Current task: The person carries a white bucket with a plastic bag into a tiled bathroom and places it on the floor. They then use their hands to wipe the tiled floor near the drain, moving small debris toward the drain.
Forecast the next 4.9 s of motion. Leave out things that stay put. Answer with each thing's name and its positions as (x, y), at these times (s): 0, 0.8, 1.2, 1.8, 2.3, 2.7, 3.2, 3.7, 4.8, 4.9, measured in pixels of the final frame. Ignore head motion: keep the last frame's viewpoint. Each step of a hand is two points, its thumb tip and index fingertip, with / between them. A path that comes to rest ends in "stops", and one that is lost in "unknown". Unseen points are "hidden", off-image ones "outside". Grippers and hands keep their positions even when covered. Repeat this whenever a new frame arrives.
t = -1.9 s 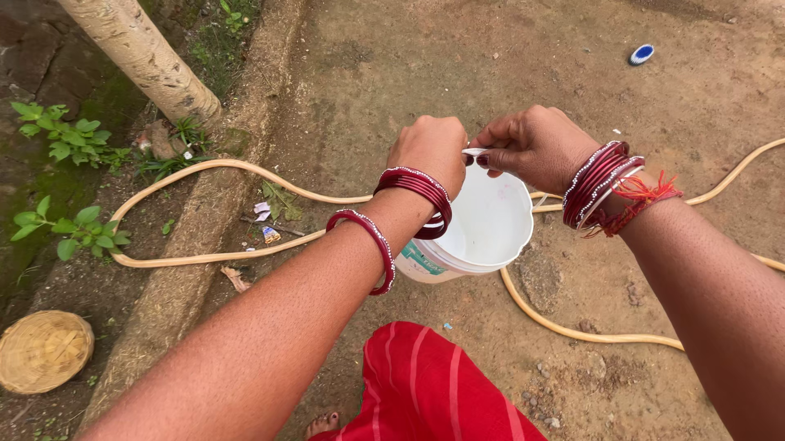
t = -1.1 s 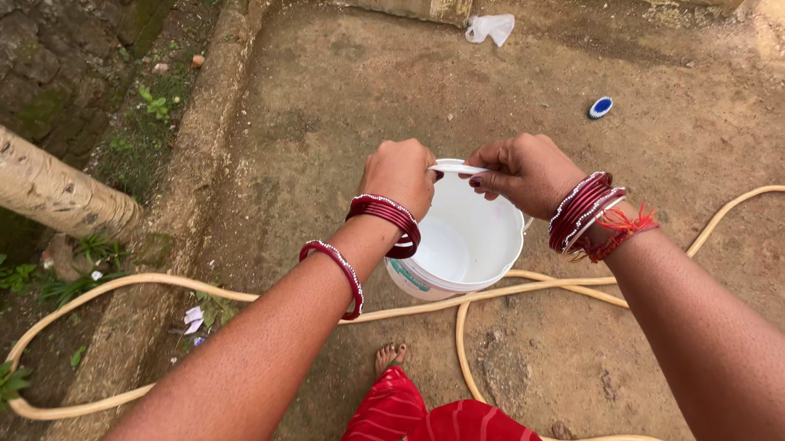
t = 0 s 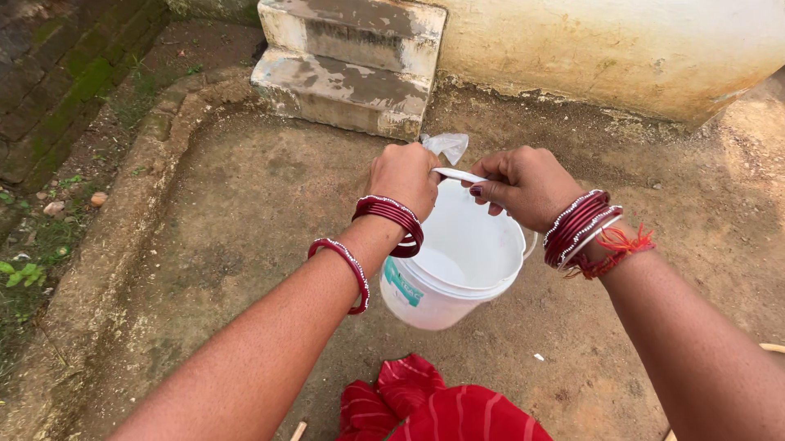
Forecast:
white plastic bucket: (451, 255) (430, 164) (426, 108) (415, 51) (399, 25) (391, 6) (386, 15) (369, 21) stops
left hand: (434, 174)/(443, 170) (410, 55)/(416, 51) (401, 10)/(408, 6) outside outside outside outside (389, 13)/outside (434, 135)/(438, 123) (432, 141)/(435, 131)
right hand: (475, 189)/(471, 184) (441, 61)/(434, 56) (428, 16)/(425, 19) outside outside outside outside outside (449, 127)/(441, 127) (451, 140)/(446, 142)

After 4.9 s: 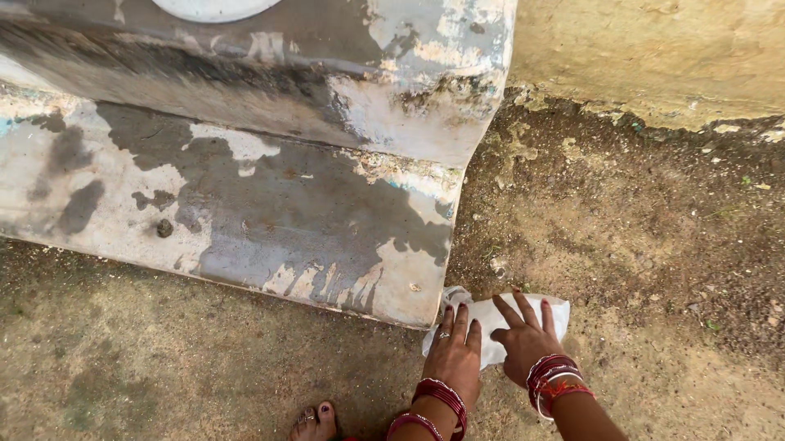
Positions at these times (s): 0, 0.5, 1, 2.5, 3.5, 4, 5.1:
translucent white plastic bag: (493, 326) (529, 269) outside outside outside outside outside
left hand: (462, 363)/(472, 318) (481, 333)/(492, 269) unknown
right hand: (520, 359)/(501, 340) (574, 307)/(524, 285) unknown

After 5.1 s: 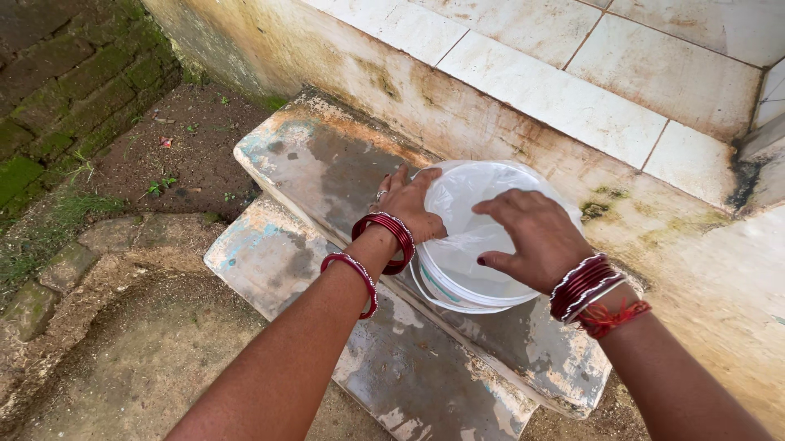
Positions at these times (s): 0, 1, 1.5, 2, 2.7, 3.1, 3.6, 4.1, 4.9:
translucent white plastic bag: (493, 218) (497, 236) (493, 226) (495, 230) (494, 226) (491, 240) (481, 232) (486, 233) (495, 231)
left hand: (438, 240)/(434, 171) (456, 265)/(415, 191) (446, 258)/(425, 170) (455, 247)/(425, 187) (463, 256)/(425, 194) (458, 267)/(409, 199) (477, 264)/(454, 178) (463, 286)/(472, 183) (466, 285)/(460, 181)
right hand: (482, 258)/(480, 210) (572, 212)/(576, 216) (565, 170)/(569, 180) (550, 188)/(557, 171) (515, 290)/(511, 280) (507, 318)/(513, 302) (526, 251)/(508, 199) (541, 239)/(502, 195) (546, 231)/(557, 174)

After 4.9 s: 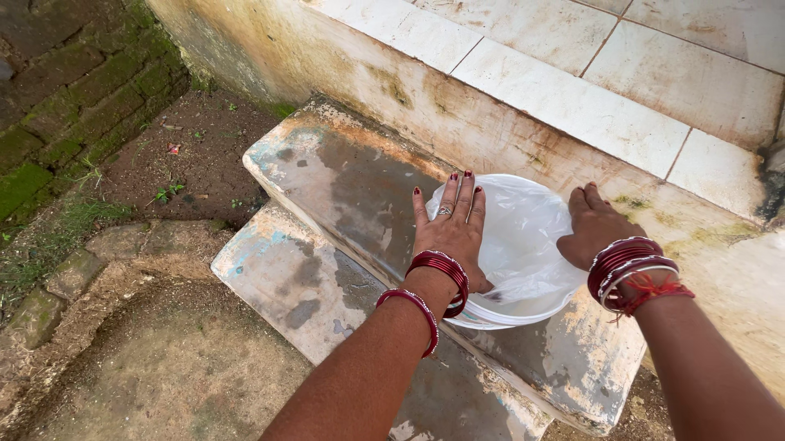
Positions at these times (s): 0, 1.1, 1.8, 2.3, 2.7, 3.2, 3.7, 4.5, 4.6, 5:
white plastic bucket: (508, 254) (508, 254) (508, 254) (508, 254) (508, 254) (508, 254) (508, 254) (527, 208) (541, 183) (573, 84)
translucent white plastic bag: (513, 240) (506, 254) (506, 241) (513, 246) (508, 246) (509, 244) (512, 244) (533, 190) (547, 163) (582, 51)
left hand: (484, 297)/(477, 189) (499, 313)/(478, 220) (531, 317)/(533, 272) (538, 291)/(521, 242) (489, 247)/(466, 192) (506, 266)/(475, 198) (493, 241)/(461, 181) (456, 201)/(450, 133) (461, 172)/(454, 98) (475, 58)/outside
right hand: (565, 241)/(576, 182) (557, 228)/(558, 220) (518, 165)/(527, 167) (547, 152)/(545, 146) (533, 225)/(563, 185) (571, 223)/(563, 194) (559, 225)/(589, 182) (619, 203)/(613, 148) (642, 176)/(634, 120) (699, 53)/outside

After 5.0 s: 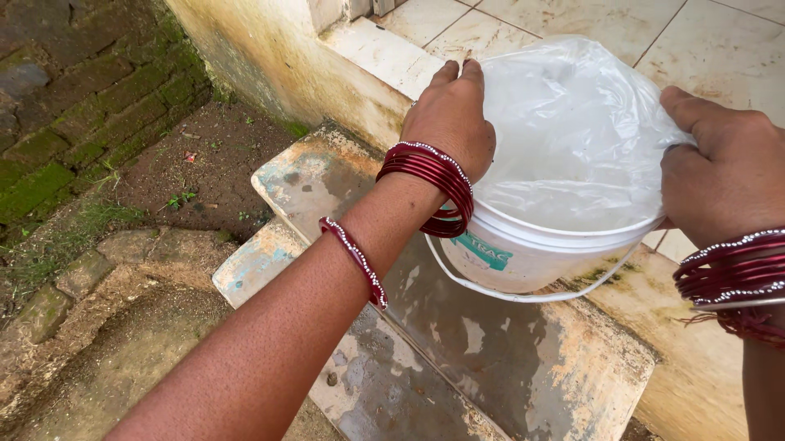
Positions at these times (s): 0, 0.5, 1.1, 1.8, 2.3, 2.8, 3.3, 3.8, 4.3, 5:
white plastic bucket: (554, 169) (600, 57) (598, 63) (590, 57) (590, 54) (592, 49) (600, 40) (593, 49) (609, 27) outside
translucent white plastic bag: (569, 132) (613, 28) (607, 34) (603, 43) (604, 42) (601, 44) (597, 48) (590, 55) (607, 32) outside
left hand: (468, 126)/(465, 59) (515, 37)/outside (518, 31)/outside (527, 30)/outside (527, 39)/outside (522, 36)/outside (506, 50)/outside (494, 58)/outside (507, 19)/outside outside
right hand: (677, 152)/(669, 94) (739, 32)/outside (708, 53)/(706, 1) (710, 50)/(703, 4) (707, 50)/(704, 2) (702, 53)/(698, 1) (692, 74)/(695, 8) (685, 94)/(693, 11) (707, 68)/outside outside

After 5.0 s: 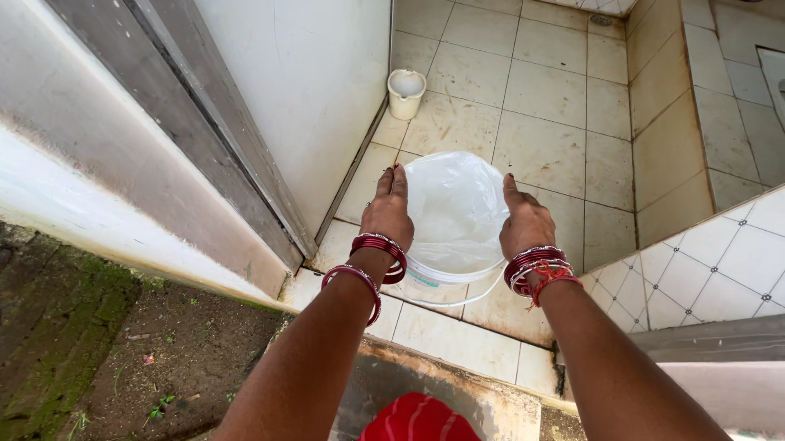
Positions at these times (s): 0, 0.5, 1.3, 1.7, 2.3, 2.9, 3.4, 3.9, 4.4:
white plastic bucket: (450, 223) (511, 165) (561, 46) (554, 5) outside outside outside outside outside
translucent white plastic bag: (453, 212) (513, 152) (563, 36) outside outside outside outside outside outside
left hand: (393, 214)/(396, 164) (451, 154)/(462, 110) (507, 30)/outside outside outside outside outside outside outside
right hand: (520, 217)/(510, 174) (574, 165)/(569, 123) (633, 42)/outside outside outside outside outside outside outside

